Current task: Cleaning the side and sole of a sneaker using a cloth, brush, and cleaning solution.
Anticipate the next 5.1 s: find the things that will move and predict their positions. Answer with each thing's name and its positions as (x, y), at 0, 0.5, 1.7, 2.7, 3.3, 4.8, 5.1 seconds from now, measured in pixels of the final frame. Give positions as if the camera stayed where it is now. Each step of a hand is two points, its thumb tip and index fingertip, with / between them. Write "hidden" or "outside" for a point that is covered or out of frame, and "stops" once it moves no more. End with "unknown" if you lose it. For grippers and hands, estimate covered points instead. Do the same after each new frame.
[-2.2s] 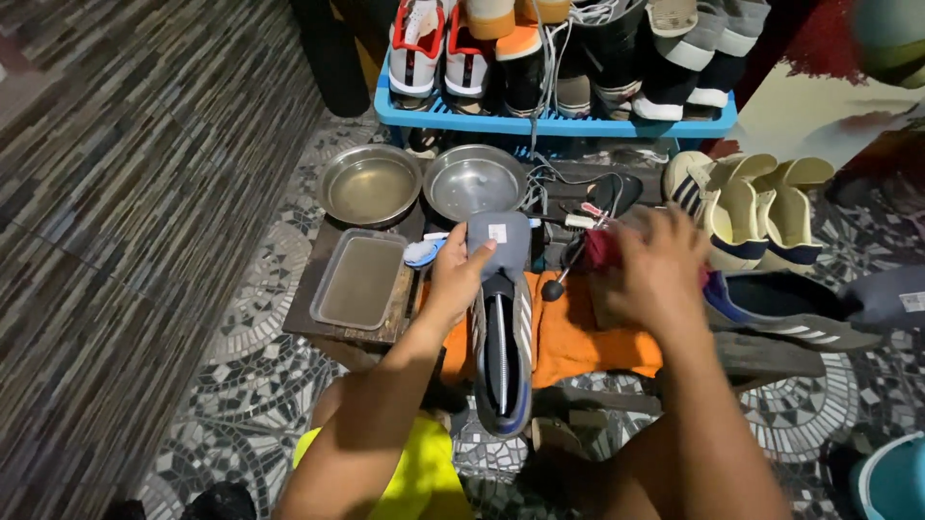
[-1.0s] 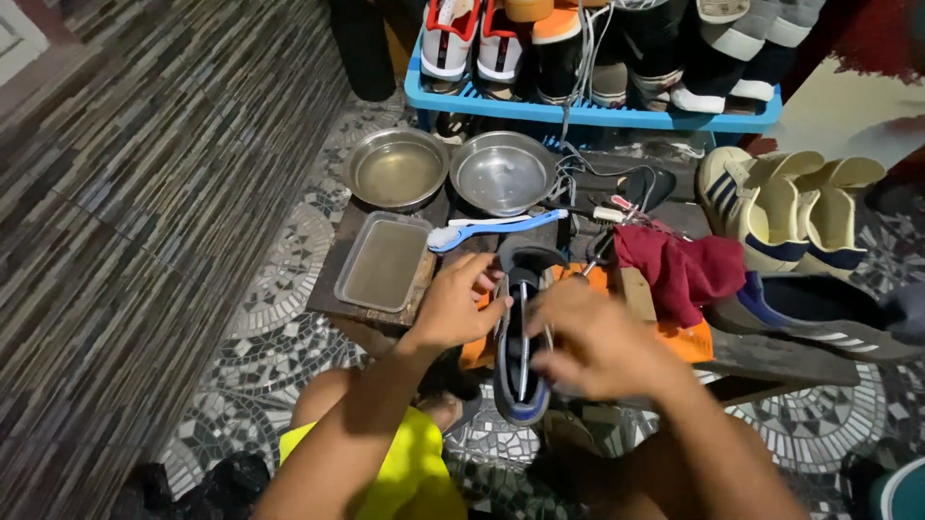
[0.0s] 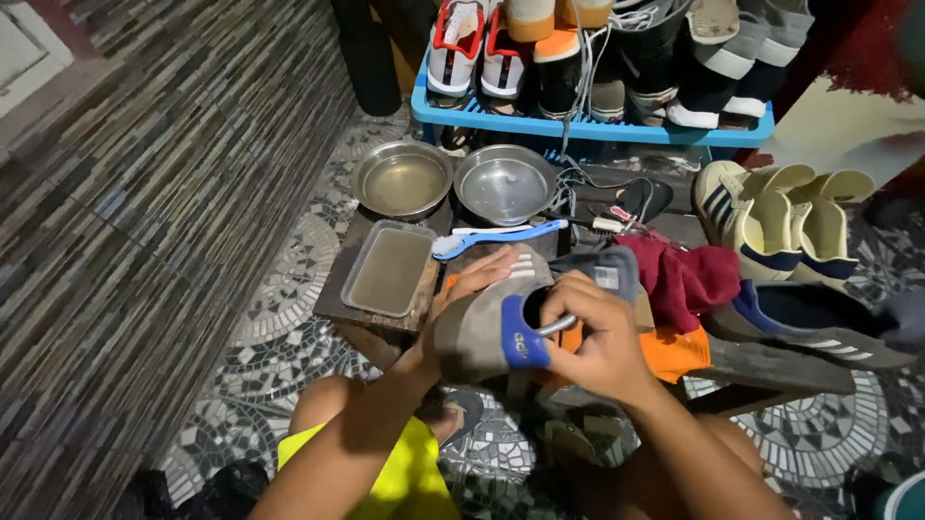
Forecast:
gray sneaker with white stripes and blue heel: (499, 318) (492, 310) (420, 245) (457, 275) (446, 268) (497, 280) (470, 273)
black shoe tree with metal spring rod: (556, 324) (562, 338) (589, 282) (577, 215) (561, 224) stops
red toothbrush: (639, 225) (639, 225) (639, 225) (639, 225) (639, 225) (639, 225) (623, 214)
left hand: (505, 318)/(509, 272) (494, 314)/(502, 278) (405, 244)/(411, 226) (424, 237)/(456, 233) (466, 280)/(483, 266) (437, 258)/(504, 264) (458, 261)/(493, 263)
right hand: (519, 332)/(551, 340) (543, 349)/(595, 352) (648, 340)/(618, 335) (551, 248)/(571, 233) (536, 243)/(525, 229) (533, 270)/(527, 225) (615, 222)/(620, 208)

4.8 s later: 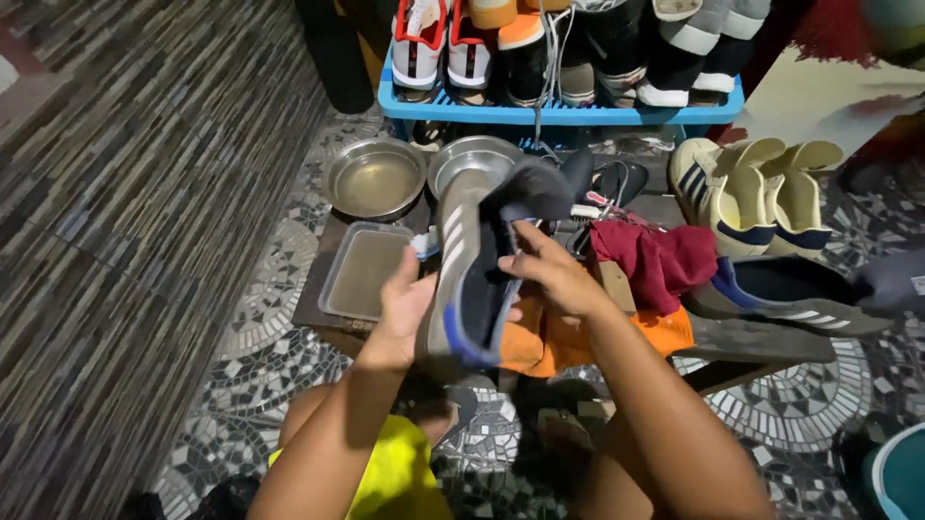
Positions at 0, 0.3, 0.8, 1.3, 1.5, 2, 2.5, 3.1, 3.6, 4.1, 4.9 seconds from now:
gray sneaker with white stripes and blue heel: (474, 272) (448, 267) (435, 268) (428, 267) (424, 273) (431, 266) (413, 266) (421, 264) (416, 262) (424, 263) (412, 262)
red toothbrush: (617, 211) (598, 196) (606, 205) (606, 155) (619, 177) (624, 168) (511, 185) (507, 185) (510, 187) (511, 206) (509, 181)
left hand: (411, 254)/(482, 255) (434, 255)/(471, 254) (393, 228)/(427, 227) (377, 232)/(423, 220) (379, 242)/(416, 231) (386, 230)/(423, 220) (370, 229)/(412, 223) (376, 220)/(411, 225) (356, 230)/(401, 210) (369, 235)/(403, 217) (373, 229)/(400, 212)
right hand: (510, 260)/(502, 213) (592, 204)/(596, 190) (616, 220)/(631, 209) (612, 174)/(602, 160) (628, 202)/(628, 173) (640, 214)/(644, 186) (532, 200)/(527, 181) (518, 199)/(521, 185) (517, 197)/(526, 212) (512, 205)/(519, 225) (520, 200)/(527, 221)

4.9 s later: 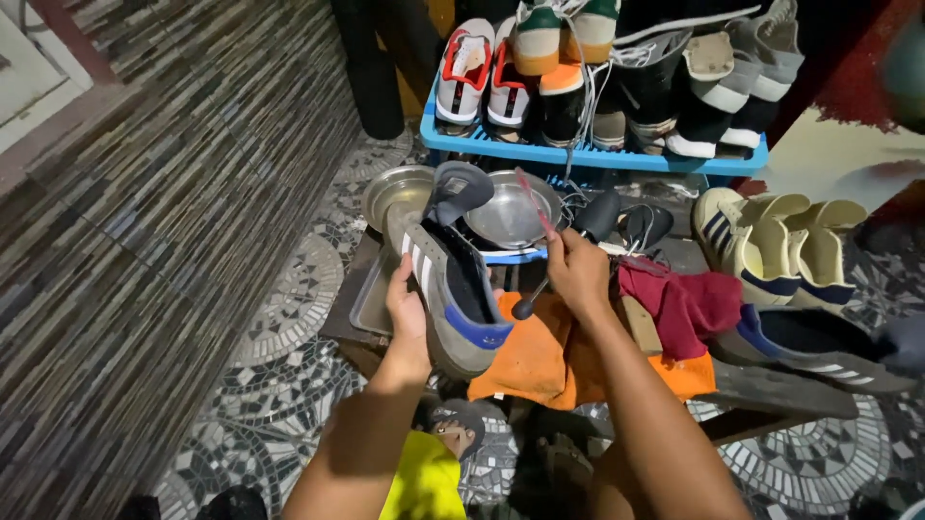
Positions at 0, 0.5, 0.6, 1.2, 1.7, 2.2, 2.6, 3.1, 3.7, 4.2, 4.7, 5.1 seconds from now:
gray sneaker with white stripes and blue heel: (449, 286) (449, 278) (448, 278) (456, 283) (457, 279) (454, 286) (463, 298) (468, 306) (488, 314) stops
red toothbrush: (543, 218) (542, 232) (538, 230) (542, 246) (549, 234) (551, 297) (538, 311) (552, 295) (557, 269) (559, 269) (569, 276) (575, 280)
left hand: (417, 252)/(442, 239) (410, 253)/(447, 239) (407, 253)/(449, 238) (403, 248)/(449, 227) (415, 247)/(454, 231) (413, 237)/(454, 226) (427, 244)/(454, 244) (444, 246)/(473, 242) (476, 251)/(504, 252) (470, 252)/(504, 258) stops
right hand: (551, 236)/(555, 256) (548, 247)/(549, 261) (546, 245)/(550, 261) (543, 253)/(554, 267) (560, 257)/(557, 241) (586, 322)/(568, 309) (528, 320)/(528, 313) (540, 295)/(566, 300) (546, 264)/(562, 274) (546, 268)/(565, 270) (561, 279)/(576, 280) (563, 279)/(581, 281)

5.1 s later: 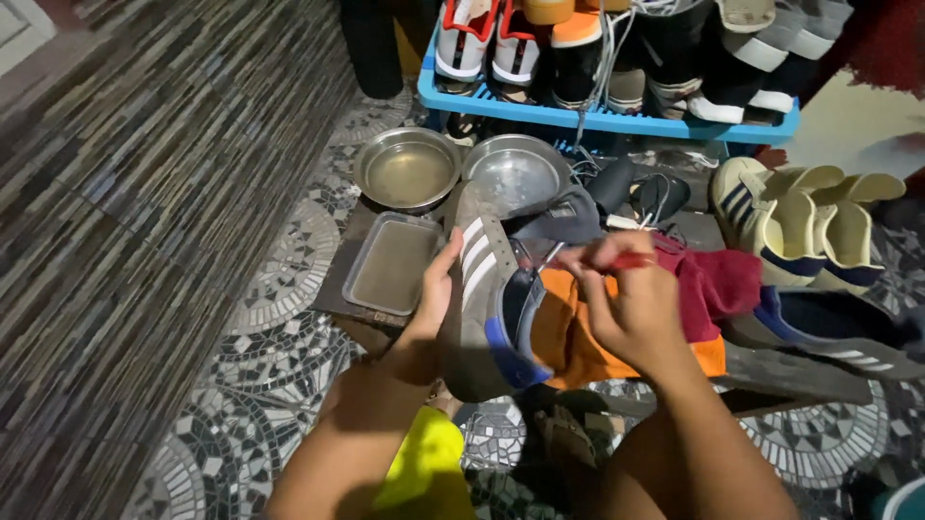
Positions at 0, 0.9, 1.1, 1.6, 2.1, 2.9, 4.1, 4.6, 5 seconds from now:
gray sneaker with white stripes and blue heel: (487, 295) (492, 295) (493, 301) (490, 299) (492, 301) (455, 268) (463, 271) (465, 273) (456, 271)
red toothbrush: (588, 263) (597, 269) (594, 256) (585, 245) (560, 261) (632, 206) (553, 207) (555, 206) (561, 196)
left hand: (468, 229)/(503, 231) (469, 235)/(510, 237) (467, 232)/(506, 234) (461, 233)/(503, 237) (462, 235)/(504, 239) (403, 220)/(444, 208) (412, 219)/(470, 222) (416, 219)/(466, 222) (402, 219)/(451, 215)
right hand: (575, 261)/(595, 264) (581, 268)/(604, 270) (588, 252)/(611, 253) (586, 241)/(614, 246) (553, 259)/(567, 265) (666, 198)/(638, 196) (562, 216)/(561, 208) (565, 218)/(563, 209) (569, 200)/(568, 196)

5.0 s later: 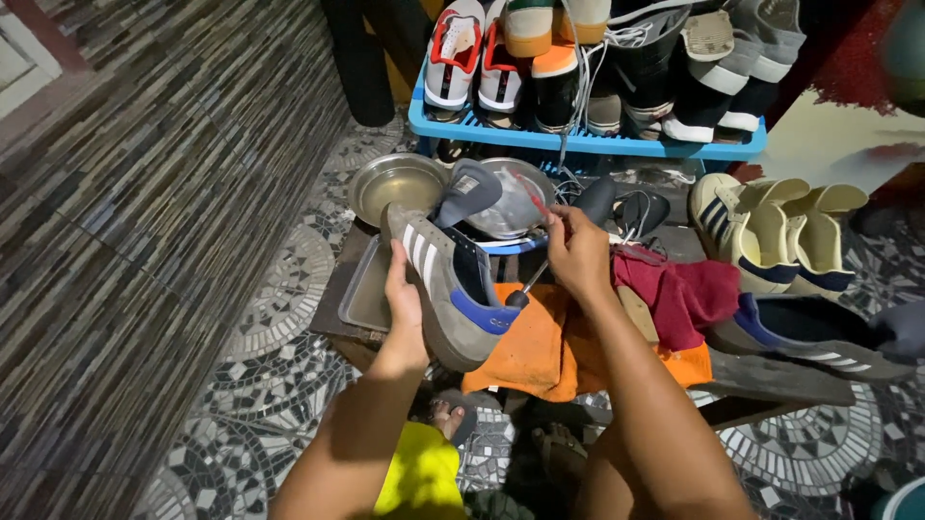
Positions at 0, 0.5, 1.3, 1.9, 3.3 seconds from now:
red toothbrush: (545, 212) (537, 211) (533, 225) (545, 233) (529, 301)
left hand: (393, 238)/(440, 233) (390, 246)/(425, 231) (391, 248)/(436, 230) (399, 248)/(441, 233) (412, 244)/(490, 258)
right hand: (553, 216)/(552, 212) (541, 223)/(547, 240) (540, 239)/(545, 254) (550, 247)/(555, 259) (541, 334)/(526, 325)

